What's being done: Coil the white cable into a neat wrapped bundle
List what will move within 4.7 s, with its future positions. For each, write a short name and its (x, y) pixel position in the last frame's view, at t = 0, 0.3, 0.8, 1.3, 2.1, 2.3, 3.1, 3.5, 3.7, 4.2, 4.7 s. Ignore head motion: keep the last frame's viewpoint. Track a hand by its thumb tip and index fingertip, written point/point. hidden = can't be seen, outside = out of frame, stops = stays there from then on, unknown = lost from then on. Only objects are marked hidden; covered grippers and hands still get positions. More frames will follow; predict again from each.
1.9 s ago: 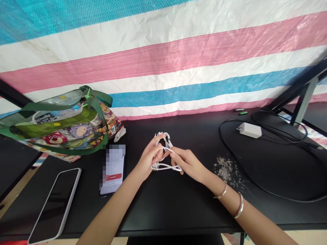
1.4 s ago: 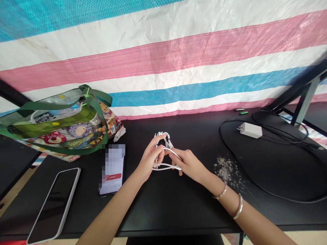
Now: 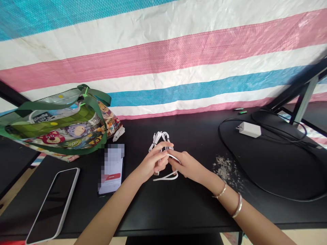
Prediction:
white USB cable: (169, 167) (168, 169) (169, 170) (168, 170) (171, 166) (171, 166) (169, 165) (169, 166) (169, 166) (169, 161) (163, 154)
left hand: (170, 151)/(174, 146) (170, 151)/(172, 148) (168, 152)/(171, 147) (167, 151)/(169, 148) (163, 146)/(162, 144) (163, 147)/(163, 144) (164, 146)/(164, 144) (165, 146)/(165, 146) (168, 148)/(168, 147) (161, 141)/(160, 137) (146, 138)/(146, 133)
right hand: (169, 159)/(162, 161) (169, 162)/(163, 166) (167, 163)/(166, 170) (165, 163)/(163, 168) (163, 165)/(163, 164) (163, 164)/(162, 164) (164, 164)/(161, 164) (165, 164)/(158, 162) (165, 163)/(157, 160) (167, 159)/(165, 157) (166, 157)/(165, 160)

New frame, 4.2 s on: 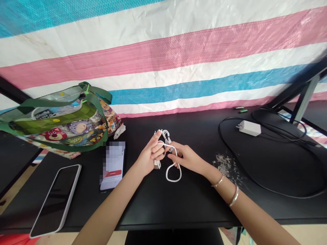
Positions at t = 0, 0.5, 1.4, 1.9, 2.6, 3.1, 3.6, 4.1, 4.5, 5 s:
white USB cable: (170, 158) (164, 151) (166, 145) (166, 146) (165, 146) (164, 149) (163, 148) (163, 146) (165, 144) (161, 151)
left hand: (162, 138)/(161, 135) (146, 136)/(147, 130) (158, 139)/(155, 136) (156, 138)/(152, 139) (157, 140)/(153, 140) (158, 140)/(155, 140) (157, 139)/(154, 138) (151, 138)/(148, 137) (156, 139)/(149, 142) (153, 135)/(148, 137)
right hand: (167, 156)/(166, 154) (166, 154)/(166, 157) (174, 137)/(176, 146) (176, 137)/(178, 146) (176, 137)/(177, 146) (172, 144)/(174, 151) (171, 145)/(173, 152) (176, 140)/(174, 148) (181, 135)/(179, 143) (169, 150)/(169, 155)

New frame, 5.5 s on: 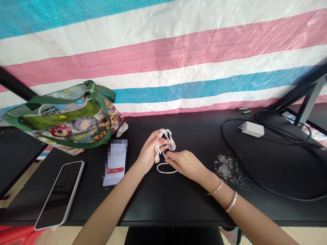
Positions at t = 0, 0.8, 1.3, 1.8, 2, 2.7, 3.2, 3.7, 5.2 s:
white USB cable: (163, 157) (163, 159) (163, 158) (163, 159) (163, 160) (165, 158) (171, 156) (172, 151) (174, 151)
left hand: (163, 135)/(161, 133) (170, 143)/(173, 145) (169, 142)/(171, 145) (169, 143)/(172, 147) (169, 143)/(173, 149) (166, 144)/(174, 145) (167, 146)/(175, 148) (168, 145)/(175, 146) (174, 146)/(175, 146)
right hand: (166, 159)/(169, 162) (172, 159)/(164, 159) (176, 160)/(162, 156) (175, 160)/(162, 157) (175, 161)/(164, 158) (177, 156)/(165, 154) (174, 154)/(172, 152) (174, 143)/(175, 144) (172, 147)/(174, 149)

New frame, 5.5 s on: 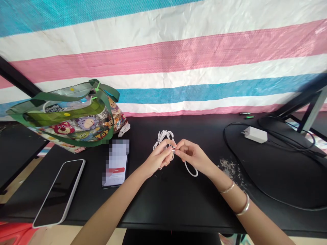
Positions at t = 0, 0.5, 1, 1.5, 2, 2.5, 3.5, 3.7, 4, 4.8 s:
white USB cable: (176, 154) (169, 154) (165, 150) (165, 142) (164, 145) (162, 149) (166, 151) (167, 151) (165, 153) (162, 149)
left hand: (175, 146)/(175, 149) (164, 135)/(160, 141) (153, 134)/(152, 134) (149, 131)/(152, 130) (154, 133)/(153, 131) (156, 130)/(156, 126) (164, 150)/(180, 145) (166, 150)/(182, 148) (168, 142)/(174, 141) (156, 135)/(155, 130)
right hand: (173, 151)/(176, 152) (175, 162)/(174, 159) (181, 165)/(183, 167) (185, 137)/(191, 148) (176, 147)/(185, 154) (171, 156)/(172, 159) (171, 158)/(172, 163) (172, 155)/(172, 161) (168, 157)/(171, 165) (171, 157)/(178, 166)

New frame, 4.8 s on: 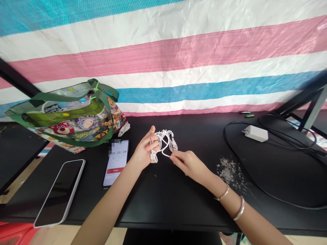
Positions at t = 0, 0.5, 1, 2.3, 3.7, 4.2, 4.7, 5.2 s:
white USB cable: (162, 148) (168, 154) (171, 153) (176, 157) (180, 146) (174, 159) (180, 159) (182, 154)
left hand: (156, 135)/(155, 129) (165, 139)/(166, 136) (168, 143)/(171, 140) (173, 144)/(173, 141) (152, 135)/(151, 132) (152, 132)/(149, 128) (167, 138)/(172, 135) (178, 151)/(185, 144)
right hand: (171, 156)/(178, 166) (172, 160)/(175, 160) (171, 154)/(164, 155) (174, 147)/(172, 150) (182, 139)/(182, 143) (169, 157)/(169, 163) (172, 158)/(171, 163) (175, 148)/(181, 153)

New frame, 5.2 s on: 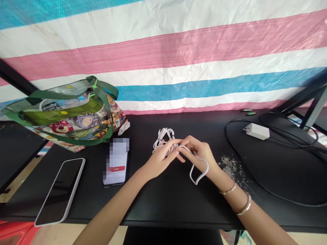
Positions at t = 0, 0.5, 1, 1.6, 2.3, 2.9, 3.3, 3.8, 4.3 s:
white USB cable: (183, 152) (185, 153) (185, 153) (177, 163) (179, 160) (179, 156) (179, 158) (177, 157) (167, 152)
left hand: (179, 149)/(186, 142) (179, 151)/(184, 138) (175, 143)/(178, 141) (173, 143)/(170, 144) (172, 140)/(171, 139) (173, 139)/(173, 138) (173, 141)/(169, 143) (169, 137)/(163, 140) (158, 132)/(154, 133)
right hand: (176, 147)/(182, 151) (178, 144)/(180, 149) (175, 147)/(176, 147) (170, 155)/(163, 157) (174, 149)/(173, 154) (176, 145)/(172, 148) (175, 146)/(173, 149) (179, 143)/(173, 145) (178, 176)/(177, 170)

